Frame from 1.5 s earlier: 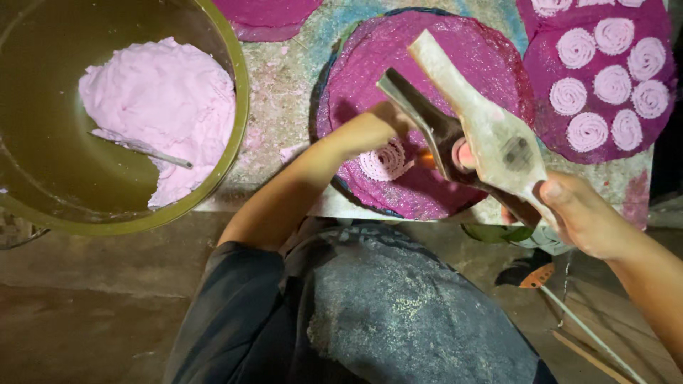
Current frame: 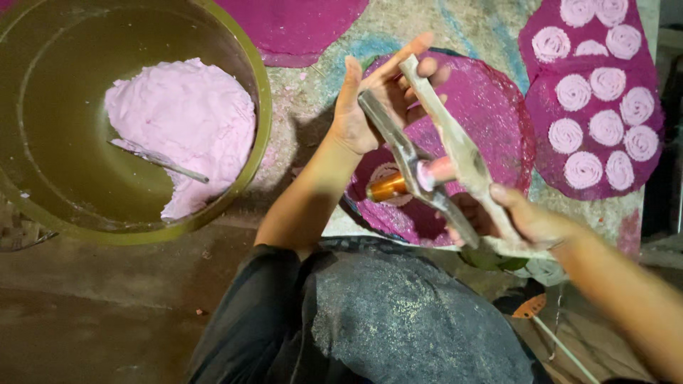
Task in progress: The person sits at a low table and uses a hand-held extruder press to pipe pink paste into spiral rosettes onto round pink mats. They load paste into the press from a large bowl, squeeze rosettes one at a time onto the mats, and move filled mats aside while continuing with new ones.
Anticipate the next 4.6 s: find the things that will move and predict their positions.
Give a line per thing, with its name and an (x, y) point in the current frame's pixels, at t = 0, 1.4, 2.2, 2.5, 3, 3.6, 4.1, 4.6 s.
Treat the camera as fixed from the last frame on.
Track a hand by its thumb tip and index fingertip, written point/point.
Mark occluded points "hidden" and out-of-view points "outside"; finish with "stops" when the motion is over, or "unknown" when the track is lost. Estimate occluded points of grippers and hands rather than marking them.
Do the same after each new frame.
wooden hand extruder press: (435, 173) (423, 113) (424, 94) (411, 120) (455, 114) (469, 99) (449, 114) (436, 70)
left hand: (343, 65)/(420, 48) (319, 12)/(355, 26) outside (312, 15)/(347, 31) (399, 43)/(425, 61) (389, 112)/(395, 104) (375, 20)/(418, 14) outside
right hand: (493, 185)/(454, 202) (481, 128)/(471, 173) (470, 107)/(468, 151) (458, 133)/(456, 182) (498, 131)/(487, 162) (506, 121)/(478, 144) (503, 133)/(465, 160) (468, 87)/(468, 122)

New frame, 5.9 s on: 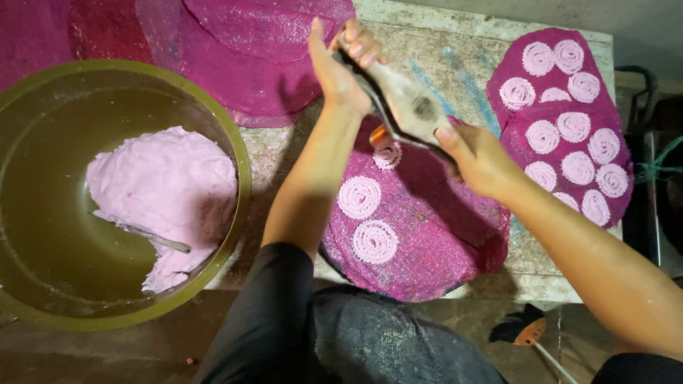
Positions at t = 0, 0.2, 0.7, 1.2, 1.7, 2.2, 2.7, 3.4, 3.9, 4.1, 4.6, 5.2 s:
wooden hand extruder press: (406, 115) (418, 133) (394, 121) (445, 132) (461, 125) (495, 173) (517, 204) outside (150, 252) (104, 218) (39, 236) (60, 230)
left hand: (315, 18)/(348, 43) (331, 48)/(358, 68) (310, 25)/(337, 49) (377, 39)/(413, 49) (427, 143)/(433, 123) (389, 136)/(396, 137) (445, 193)/(472, 152) outside/(330, 366) (152, 276)/(177, 256) (137, 239)/(136, 221) (73, 239)/(50, 227) (77, 227)/(41, 209)
right hand: (442, 131)/(444, 159) (458, 145)/(462, 179) (429, 138)/(427, 156) (483, 152)/(473, 168) (487, 144)/(482, 171) (521, 209)/(485, 219) (531, 259)/(516, 232) outside/(453, 381) (188, 202)/(147, 201) (133, 282)/(41, 212) (73, 241)/(57, 216) (56, 269)/outside

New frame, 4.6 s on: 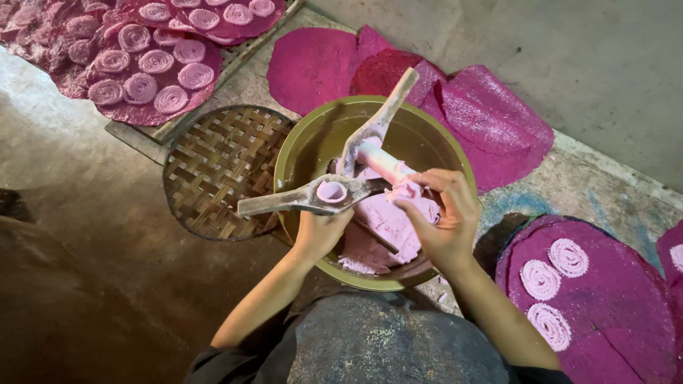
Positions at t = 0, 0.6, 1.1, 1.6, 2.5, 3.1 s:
wooden hand extruder press: (336, 190) (339, 192) (306, 198) (307, 198) (365, 215) (332, 184)
thin metal spatula: (374, 235) (360, 222) (351, 214) (389, 256) (389, 224) (388, 192)
left hand: (352, 202)/(349, 187) (349, 196)/(342, 174) (327, 193)/(300, 170) (327, 194)/(303, 170) (371, 216)/(370, 209) (347, 198)/(348, 185)
right hand: (399, 203)/(417, 183) (378, 216)/(344, 195) (368, 214)/(369, 208) (421, 272)/(389, 250) (404, 234)/(396, 222) (453, 215)/(440, 203)

